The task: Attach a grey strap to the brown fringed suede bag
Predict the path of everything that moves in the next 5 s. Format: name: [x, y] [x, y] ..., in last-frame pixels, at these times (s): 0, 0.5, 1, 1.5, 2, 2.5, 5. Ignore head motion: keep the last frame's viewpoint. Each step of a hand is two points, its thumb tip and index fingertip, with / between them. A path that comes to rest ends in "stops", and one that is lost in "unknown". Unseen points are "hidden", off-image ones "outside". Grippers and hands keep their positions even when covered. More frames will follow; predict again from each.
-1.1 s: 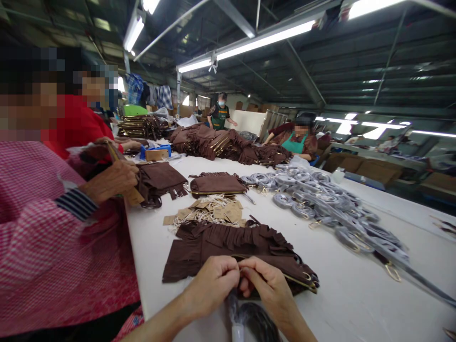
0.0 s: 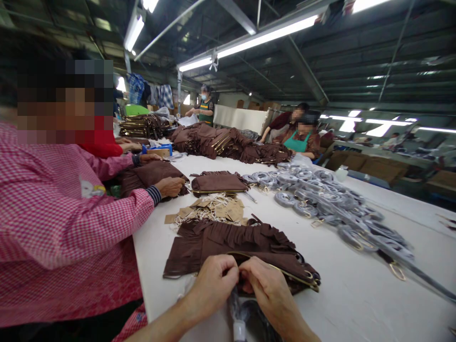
brown fringed suede bag: [241, 251] [242, 252] [244, 251] [244, 251] [244, 251] [231, 246] [190, 165]
left hand: [235, 272]/[235, 284] [230, 271]/[235, 263] [214, 253]/[218, 264] [209, 271]/[220, 268] [192, 279]/[209, 270] [193, 267]/[215, 265] [237, 189]/[233, 184]
right hand: [246, 270]/[241, 284] [253, 337]/[238, 313] unknown

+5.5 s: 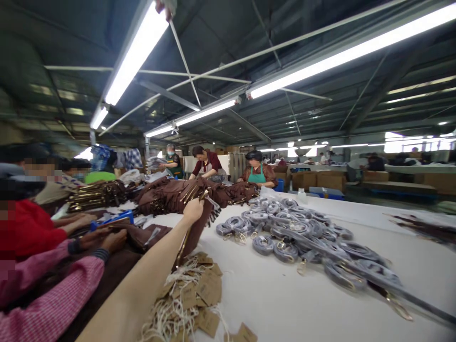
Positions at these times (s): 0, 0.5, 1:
brown fringed suede bag: [194, 228] [236, 331] outside
left hand: [207, 201]/[204, 200] [187, 252]/[194, 248] outside

